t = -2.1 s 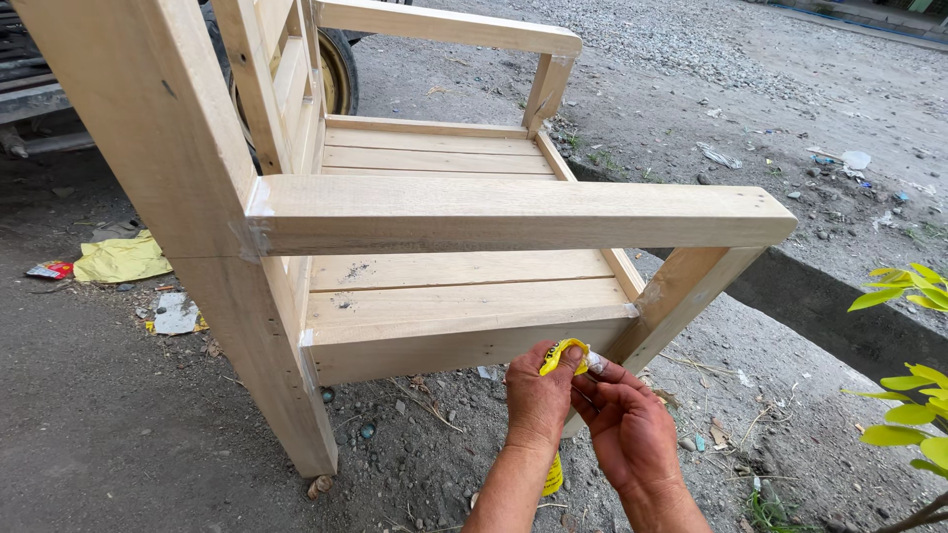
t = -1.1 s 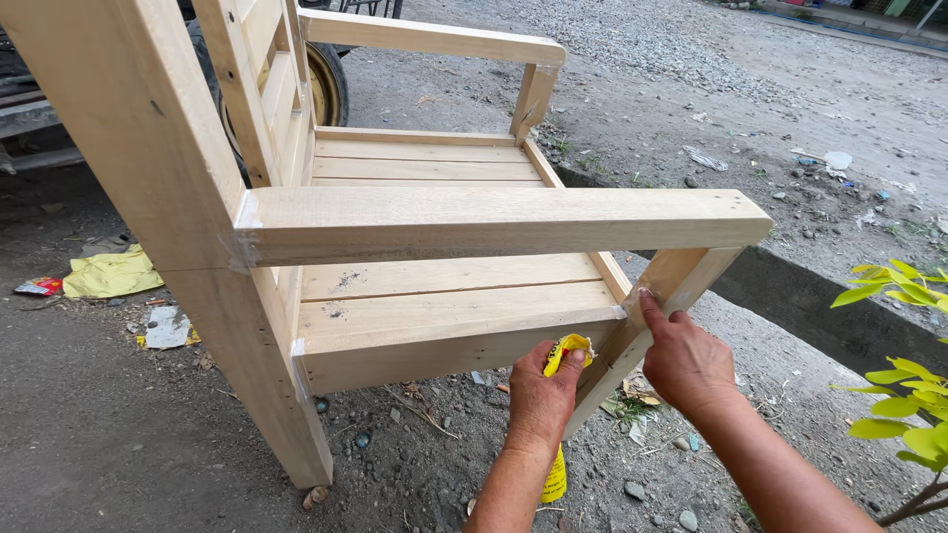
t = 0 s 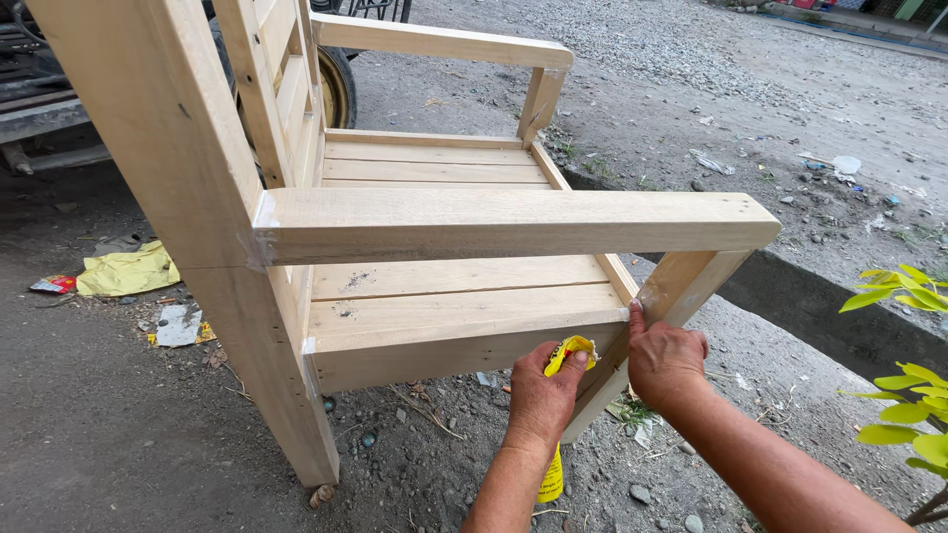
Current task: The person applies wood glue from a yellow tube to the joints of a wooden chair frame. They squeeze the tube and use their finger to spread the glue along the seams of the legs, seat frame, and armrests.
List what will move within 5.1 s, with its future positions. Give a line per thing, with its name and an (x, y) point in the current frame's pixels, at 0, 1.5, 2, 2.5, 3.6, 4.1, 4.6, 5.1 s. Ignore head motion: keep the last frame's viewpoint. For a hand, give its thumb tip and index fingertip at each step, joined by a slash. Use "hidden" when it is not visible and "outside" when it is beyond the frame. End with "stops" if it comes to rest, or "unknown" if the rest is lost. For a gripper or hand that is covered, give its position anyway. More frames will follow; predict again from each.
yellow wood glue tube: (564, 355) (572, 361) (562, 355) (560, 385) (519, 378) (559, 438) (741, 481) (777, 412)
left hand: (586, 353)/(581, 361) (594, 360)/(589, 365) (577, 336)/(582, 335) (573, 382)/(560, 366) (541, 394)/(521, 362) (586, 384)/(583, 362) (772, 379)/(743, 371) (818, 327)/(781, 316)
right hand: (643, 349)/(637, 300) (639, 368)/(628, 301) (569, 423)/(553, 366) (529, 430)/(532, 425) (465, 425)/(473, 398) (576, 481)/(563, 401) (770, 396)/(761, 358) (806, 334)/(793, 305)

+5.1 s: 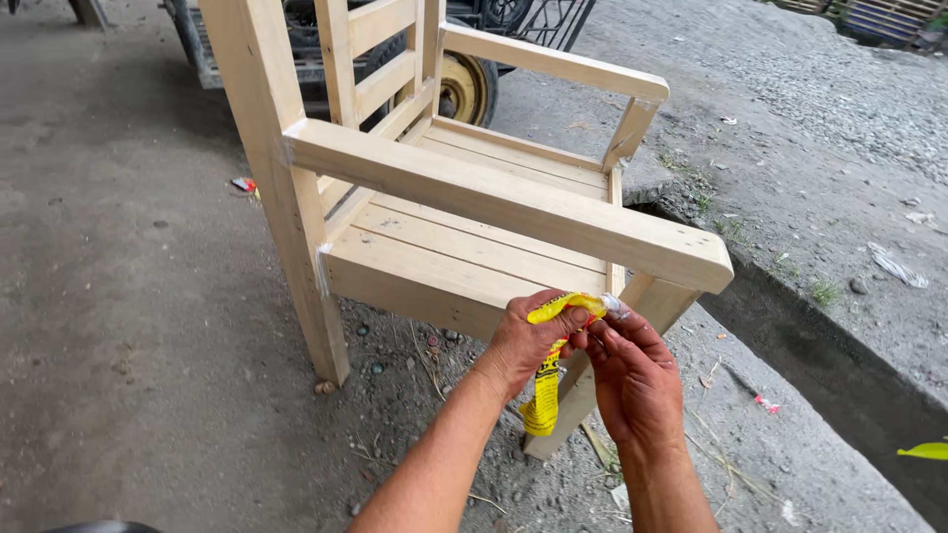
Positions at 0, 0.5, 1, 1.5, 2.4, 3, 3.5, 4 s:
yellow wood glue tube: (550, 360) (569, 364) (564, 347) (577, 352) (577, 320) (563, 329) stops
left hand: (587, 313)/(590, 311) (613, 322)/(616, 320) (609, 303)/(613, 305) (614, 304)/(618, 309) (624, 269)/(627, 275) (616, 285)/(617, 291) stops
right hand: (612, 334)/(611, 312) (633, 340)/(637, 319) (663, 331)/(672, 310) (678, 322)/(698, 289) (676, 326)/(675, 287) (667, 322)/(666, 284) (659, 321)/(657, 281) (652, 320)/(654, 279)

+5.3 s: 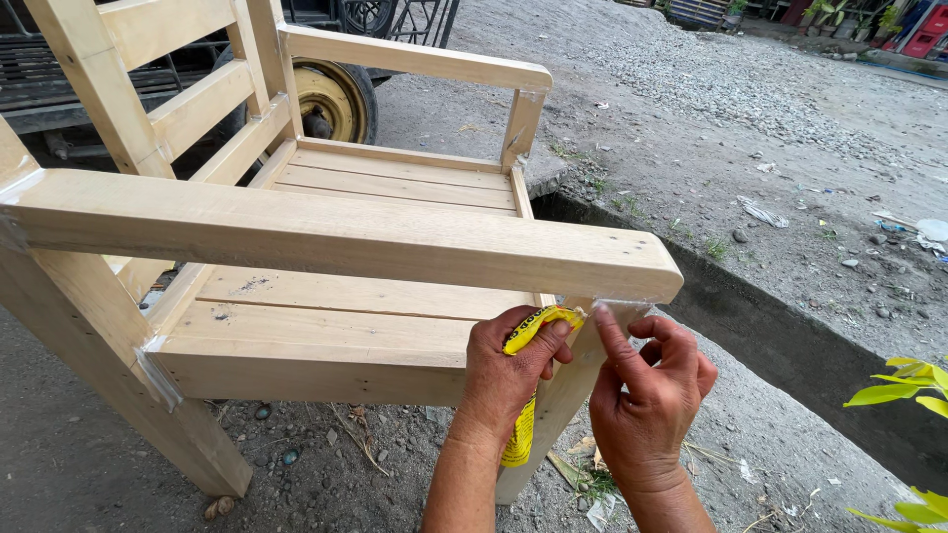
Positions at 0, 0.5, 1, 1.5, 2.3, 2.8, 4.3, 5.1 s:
yellow wood glue tube: (529, 391) (526, 390) (521, 391) (511, 385) (513, 397) (506, 403) (499, 406) (484, 432)
left hand: (571, 324)/(570, 327) (568, 325)/(567, 327) (564, 326)/(565, 330) (548, 320)/(550, 320) (557, 323)/(555, 326) (552, 328)/(552, 336) (543, 334)/(543, 339) (532, 387)/(530, 391)
right hand: (611, 351)/(599, 310) (624, 355)/(606, 305) (651, 367)/(644, 308) (602, 359)/(598, 312) (615, 381)/(607, 354) (554, 471)/(534, 446) (532, 477)/(530, 438) (550, 425)/(546, 397)

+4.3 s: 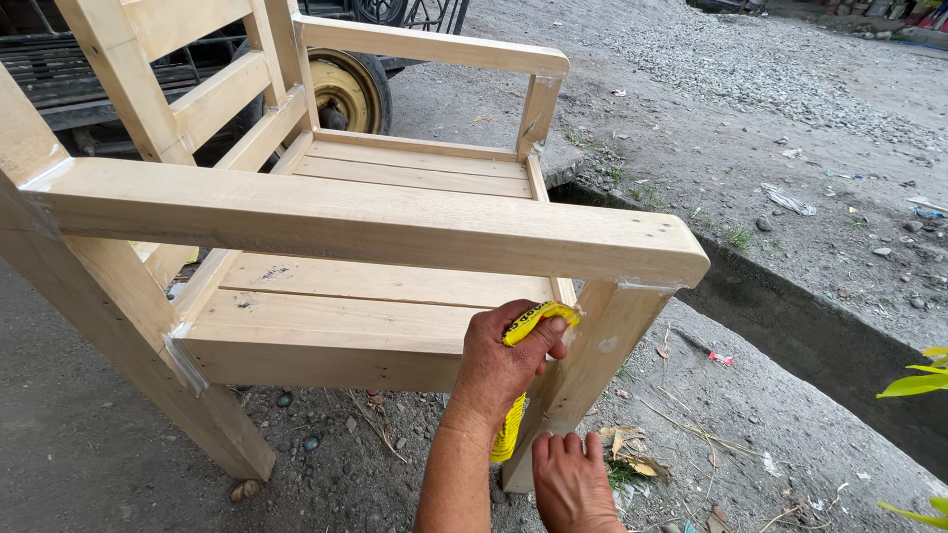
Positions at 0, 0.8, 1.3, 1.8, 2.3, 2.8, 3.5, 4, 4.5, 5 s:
yellow wood glue tube: (520, 392) (505, 418) (502, 434) (477, 446) stops
left hand: (564, 320)/(564, 325) (553, 374)/(550, 378) (559, 387)/(558, 387) (534, 395)/(533, 395) (531, 389)/(529, 394) stops
right hand: (552, 465)/(550, 427) (570, 413)/(566, 385) (575, 428)/(572, 397) (575, 451)/(570, 428) (564, 441)/(550, 431) (581, 437)/(569, 427) (547, 487)/(545, 430) (554, 486)/(548, 414) (543, 481)/(547, 407) (570, 486)/(543, 421)

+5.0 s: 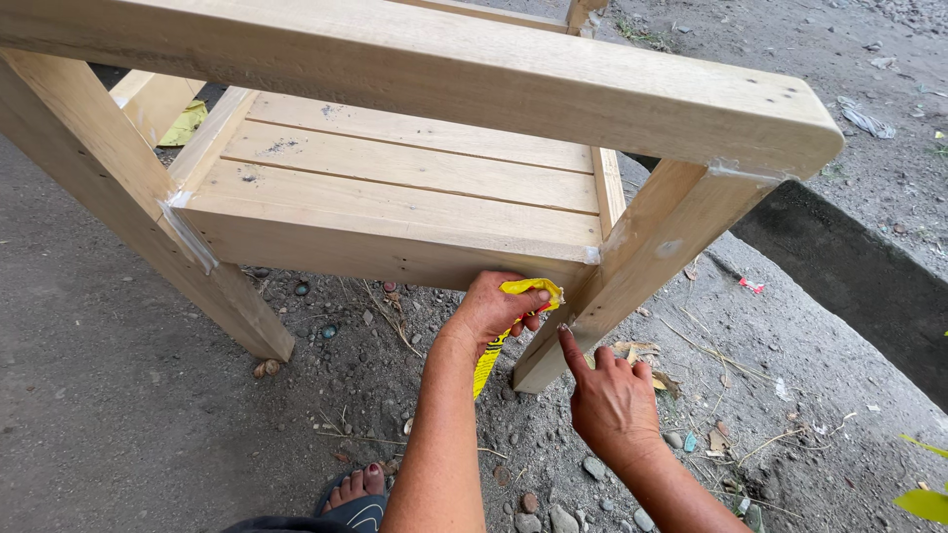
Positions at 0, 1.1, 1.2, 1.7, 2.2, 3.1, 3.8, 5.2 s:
yellow wood glue tube: (499, 339) (499, 341) (499, 340) (500, 343) (498, 342) (497, 339) (497, 337) (482, 353)
left hand: (553, 295)/(554, 297) (554, 300)/(553, 301) (553, 300)/(554, 300) (554, 304)/(555, 304) (553, 301)/(554, 302) (552, 294)/(554, 295) (553, 293)/(553, 295) (532, 305)/(531, 306)
right hand: (587, 391)/(567, 328) (589, 391)/(564, 337) (592, 388)/(568, 335) (591, 389)/(566, 338) (591, 385)/(563, 332) (570, 378)/(554, 324) (568, 374)/(559, 334) (540, 382)/(537, 350)

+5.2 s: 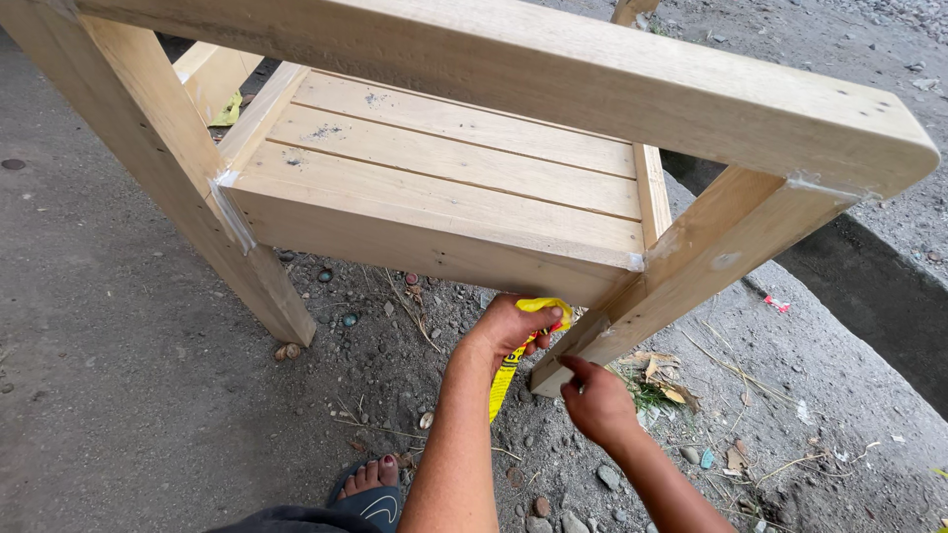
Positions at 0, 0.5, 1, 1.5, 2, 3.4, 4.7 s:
yellow wood glue tube: (517, 354) (510, 381) (516, 367) (543, 320) (515, 350) (509, 323) (478, 168)
left hand: (571, 309)/(569, 310) (561, 331)/(560, 331) (562, 337)/(555, 340) (574, 325)/(569, 324) (552, 303)/(554, 295) (505, 274)/(516, 273) (473, 85)/(483, 91)
right hand: (568, 387)/(565, 355) (565, 372)/(563, 349) (569, 381)/(566, 353) (582, 394)/(588, 371) (605, 385)/(611, 362) (544, 340)/(552, 303) (539, 156)/(542, 116)

